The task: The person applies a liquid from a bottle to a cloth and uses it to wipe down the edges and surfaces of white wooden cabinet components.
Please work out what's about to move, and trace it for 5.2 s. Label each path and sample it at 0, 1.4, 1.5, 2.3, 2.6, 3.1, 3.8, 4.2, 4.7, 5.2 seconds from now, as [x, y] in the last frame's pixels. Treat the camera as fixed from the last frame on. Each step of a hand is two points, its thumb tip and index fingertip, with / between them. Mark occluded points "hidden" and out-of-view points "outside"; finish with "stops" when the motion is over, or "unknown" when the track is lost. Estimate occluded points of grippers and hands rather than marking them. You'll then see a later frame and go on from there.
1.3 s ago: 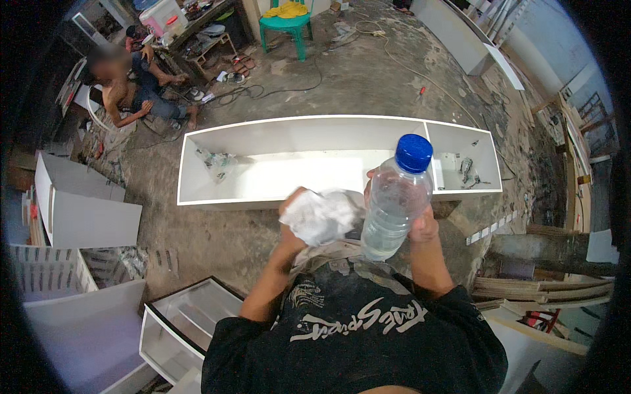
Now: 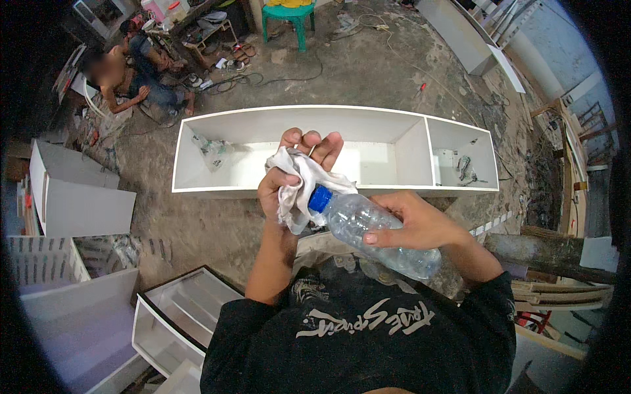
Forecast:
clear plastic bottle with blue cap: [377, 232] [407, 253] [400, 252] [408, 235] [385, 241] [390, 237] [428, 228] hidden hidden hidden
white cloth rag: [304, 187] [327, 206] [326, 206] [328, 201] [313, 195] [361, 200] [395, 202] [349, 197] [401, 201] [386, 197]
left hand: [295, 182]/[294, 137] [315, 186]/[319, 171] [313, 183]/[318, 170] [315, 186]/[311, 181] [318, 194]/[318, 187] [372, 202]/[376, 194] [394, 207]/[399, 196] [351, 199]/[351, 194] [395, 203]/[399, 195] [388, 203]/[389, 193]
right hand: [366, 243]/[368, 226] [403, 267]/[402, 252] [400, 269]/[399, 249] [395, 250]/[413, 225] [377, 249]/[391, 232] [384, 239]/[393, 231] [429, 236]/[441, 234] [395, 247]/[410, 248] [380, 253]/[392, 258] [377, 254]/[386, 260]

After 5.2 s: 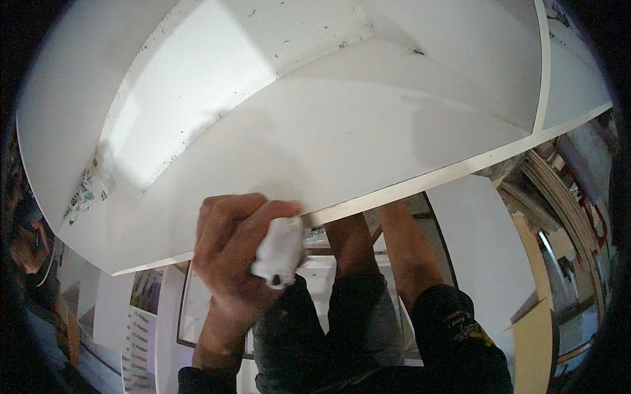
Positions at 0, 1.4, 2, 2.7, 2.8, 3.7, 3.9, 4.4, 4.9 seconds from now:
white cloth rag: [279, 250] [248, 234] [315, 209] [453, 123] [457, 124] [152, 259] [137, 265] [146, 282] [153, 275]
left hand: [302, 240]/[290, 203] [271, 236]/[263, 202] [316, 216]/[306, 178] [491, 151]/[495, 113] [494, 142]/[493, 112] [157, 259]/[144, 251] [141, 264]/[132, 258] [151, 281]/[142, 279] [154, 284]/[148, 272]
right hand: [373, 150]/[394, 150] [354, 168]/[368, 165] [350, 222]/[358, 205] [411, 260]/[427, 245] [438, 252]/[451, 238] [172, 259]/[160, 252] [162, 260]/[151, 254] [146, 282]/[136, 272] [157, 281]/[148, 276]

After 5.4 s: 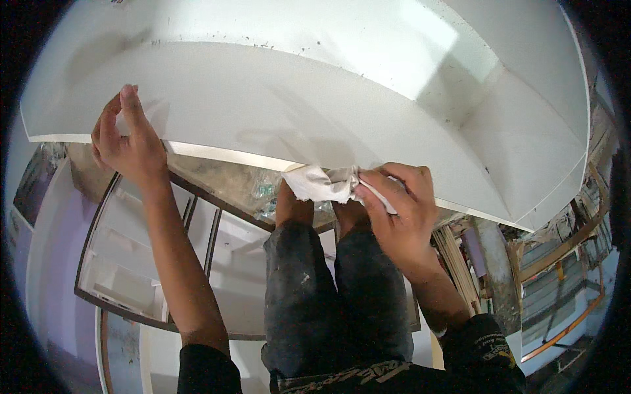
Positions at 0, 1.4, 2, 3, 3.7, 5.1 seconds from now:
white cloth rag: [333, 185] [308, 180] [280, 175] [308, 178] [438, 216] [372, 308]
left hand: [135, 86]/[131, 87] [66, 83]/[84, 76] [70, 82]/[83, 75] [73, 81]/[86, 76] [72, 80]/[87, 76] [352, 319]/[341, 262]
right hand: [371, 187]/[371, 174] [338, 182]/[330, 154] [298, 180]/[289, 148] [313, 180]/[310, 154] [431, 224]/[444, 211] [344, 339]/[327, 341]

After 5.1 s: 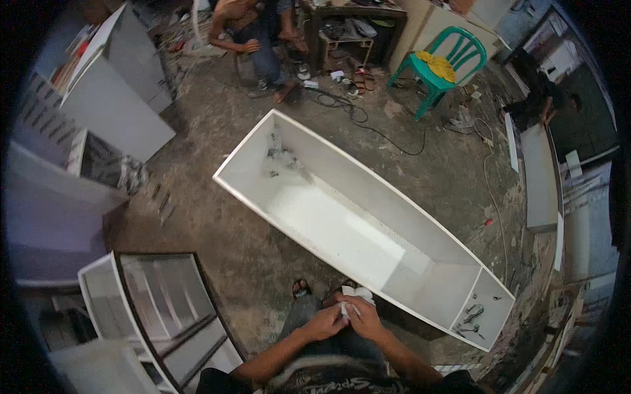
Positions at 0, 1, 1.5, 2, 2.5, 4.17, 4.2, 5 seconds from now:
white cloth rag: [355, 298] outside outside [343, 353] [341, 327] [240, 392] [229, 379] outside
left hand: [346, 321]/[341, 301] outside outside [345, 335]/[344, 338] [342, 338]/[350, 319] outside/[236, 370] [219, 392]/[220, 355] outside
right hand: [345, 313]/[340, 303] outside outside [359, 365]/[347, 344] [369, 352]/[372, 346] [519, 356]/[511, 333] [529, 342]/[532, 320] outside

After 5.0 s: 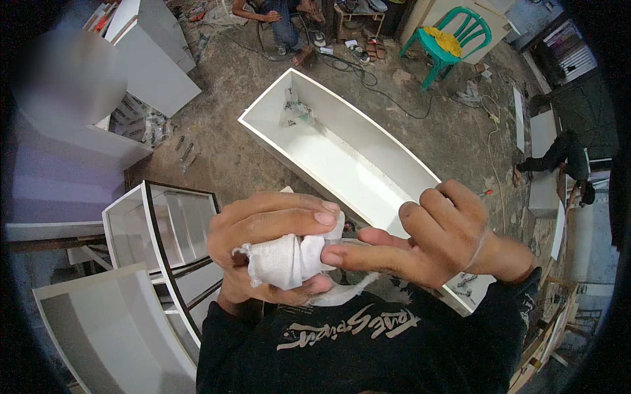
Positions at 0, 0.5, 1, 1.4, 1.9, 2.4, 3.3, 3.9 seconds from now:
white cloth rag: [293, 258] [298, 283] [301, 277] [305, 265] [301, 264] [321, 221] [343, 239] [321, 289]
left hand: [338, 273]/[326, 215] [346, 285]/[335, 251] [355, 277]/[344, 249] [347, 256]/[339, 249] [340, 255]/[341, 254] [310, 197]/[315, 182] [342, 264]/[343, 237] [314, 323]/[336, 289]
right hand: [382, 224]/[334, 253] [387, 223]/[338, 268] [378, 232]/[382, 213] [384, 221]/[380, 214] unknown

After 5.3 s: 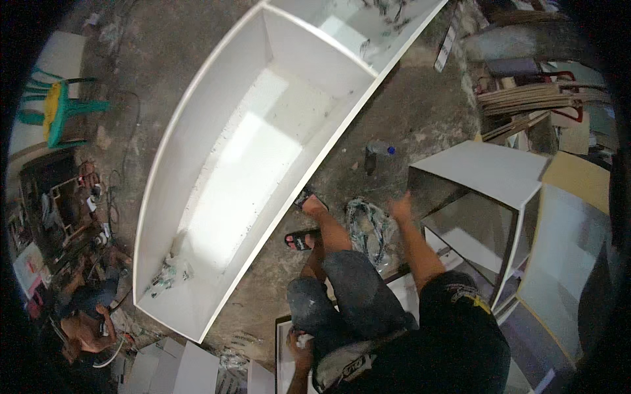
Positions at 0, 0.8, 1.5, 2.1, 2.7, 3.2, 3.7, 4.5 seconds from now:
clear plastic bottle with blue cap: [380, 149] [385, 145] [382, 156] [379, 167] outside outside outside outside
white cloth rag: [304, 340] [278, 300] [271, 299] [295, 261] outside outside outside outside
left hand: [313, 340]/[299, 328] [265, 297]/[255, 287] [269, 331]/[261, 323] [272, 265]/[280, 247] outside/[274, 377] outside outside/[261, 392] outside
right hand: [388, 199]/[409, 190] [392, 148]/[399, 142] [397, 145]/[404, 134] [384, 162]/[391, 156] [345, 391]/[344, 390] outside outside outside

